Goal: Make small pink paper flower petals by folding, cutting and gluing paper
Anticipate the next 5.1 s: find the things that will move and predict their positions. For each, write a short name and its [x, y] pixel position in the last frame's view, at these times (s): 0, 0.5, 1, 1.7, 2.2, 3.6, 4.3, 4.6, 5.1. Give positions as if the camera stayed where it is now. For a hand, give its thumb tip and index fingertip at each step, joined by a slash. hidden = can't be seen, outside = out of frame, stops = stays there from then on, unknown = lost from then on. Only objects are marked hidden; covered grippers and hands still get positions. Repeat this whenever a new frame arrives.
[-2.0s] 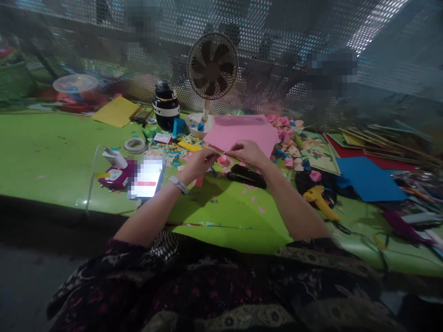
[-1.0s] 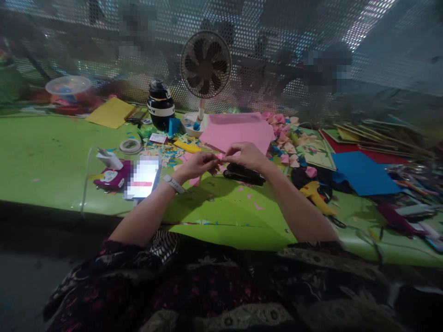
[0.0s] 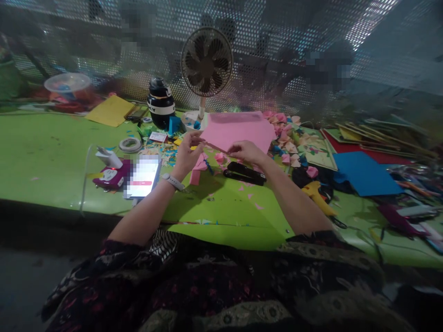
folded pink paper petal: [215, 148] [214, 148] [217, 153] [218, 155] [213, 155] [213, 155] [218, 151] [218, 152] [207, 136]
yellow hot glue gun: [316, 196] [316, 196] [316, 196] [316, 196] [316, 196] [357, 182] [257, 156] [260, 155] [253, 158]
left hand: [204, 142]/[202, 137] [203, 146]/[204, 139] [218, 161]/[217, 159] [220, 158]/[215, 155] [216, 160]/[212, 154] [219, 159]/[215, 154] [218, 156]/[213, 153] [218, 155]/[214, 151] [208, 139]/[208, 141]
right hand: [228, 156]/[227, 155] [222, 160]/[222, 159] [222, 158]/[223, 160] [226, 160]/[227, 159] [286, 155]/[286, 155] [327, 184]/[333, 182] [238, 167]/[237, 159] [240, 165]/[242, 164] [238, 170]/[242, 171]

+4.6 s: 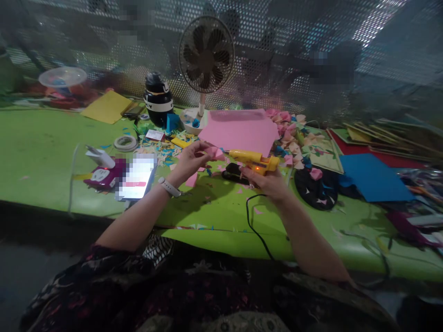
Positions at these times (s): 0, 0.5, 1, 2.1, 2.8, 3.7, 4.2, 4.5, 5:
folded pink paper petal: [215, 153] [204, 136] [219, 145] [230, 182] [217, 154] stops
yellow hot glue gun: [257, 161] [249, 164] [251, 161] [271, 153] [260, 162] [249, 168] stops
left hand: [216, 156]/[211, 151] [205, 139]/[205, 141] [213, 151]/[211, 147] [223, 181]/[220, 179] [217, 158]/[209, 156] [221, 158]/[210, 158] stops
right hand: [238, 168]/[240, 166] [235, 173]/[240, 173] [236, 171]/[240, 174] [250, 161]/[256, 161] [239, 169]/[245, 171] [232, 173]/[229, 163] [231, 173]/[230, 163] [231, 173]/[228, 161] [231, 173]/[229, 165]

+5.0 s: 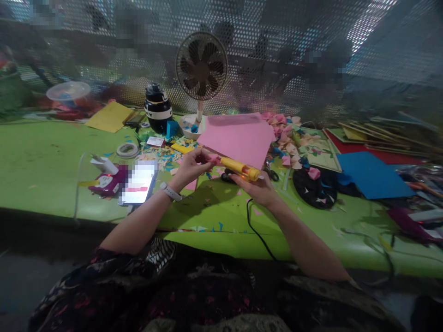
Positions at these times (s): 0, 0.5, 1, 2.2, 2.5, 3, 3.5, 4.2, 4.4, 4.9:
folded pink paper petal: [215, 159] [214, 159] [215, 160] [217, 158] [215, 158] [214, 156] [214, 156] [222, 167] stops
yellow hot glue gun: [242, 170] [241, 171] [240, 170] [318, 174] [312, 186] [306, 191] [309, 198] stops
left hand: [219, 163]/[208, 162] [218, 162]/[208, 161] [218, 163]/[208, 162] [216, 161]/[208, 160] [216, 162]/[207, 161] [214, 160]/[206, 159] [215, 157]/[207, 158] [222, 172]/[218, 172] [223, 174]/[220, 173] [224, 176]/[220, 173]
right hand: [229, 175]/[226, 168] [229, 177]/[228, 173] [229, 178]/[229, 175] [303, 177]/[310, 174] [301, 192]/[317, 186] [295, 190]/[302, 185] [215, 190]/[214, 188] [230, 172]/[230, 173] stops

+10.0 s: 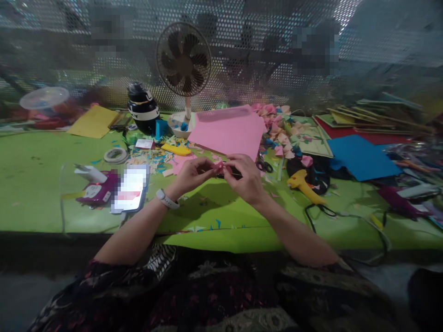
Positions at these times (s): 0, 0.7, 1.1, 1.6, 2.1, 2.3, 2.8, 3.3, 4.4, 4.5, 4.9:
left hand: [221, 172]/[216, 171] [222, 172]/[217, 171] [222, 171]/[217, 171] [218, 168]/[215, 166] [216, 169]/[218, 167] [215, 170]/[217, 168] [214, 169]/[216, 161] [215, 170]/[218, 163] [209, 161]/[209, 161] stops

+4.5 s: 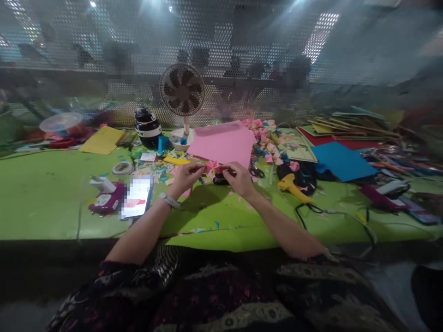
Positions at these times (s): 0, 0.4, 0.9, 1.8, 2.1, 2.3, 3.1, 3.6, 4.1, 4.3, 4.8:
folded pink paper petal: [213, 168] [212, 168] [213, 167] [267, 128] hidden hidden hidden hidden hidden hidden hidden
small pink paper piece: [216, 169] [216, 169] [217, 168] [269, 129] hidden hidden hidden hidden hidden hidden hidden
small pink paper square: hidden hidden hidden [185, 170] [185, 170] [185, 170] [183, 174] [190, 151] [204, 163] stops
left hand: [207, 169]/[206, 172] [207, 169]/[206, 171] [207, 168]/[205, 172] [209, 178]/[210, 180] [207, 177]/[210, 179] [217, 186]/[219, 188] [226, 197]/[233, 197] [210, 168]/[212, 167] [208, 166]/[206, 169] [209, 166]/[209, 170] [207, 165]/[205, 173]
right hand: [223, 170]/[219, 169] [223, 169]/[220, 169] [225, 168]/[221, 168] [268, 127]/[267, 128] [258, 132]/[258, 133] [244, 138]/[243, 137] [187, 170]/[188, 173] [198, 152]/[195, 153] [211, 172]/[204, 169] [210, 171]/[208, 164] [209, 170]/[212, 174]

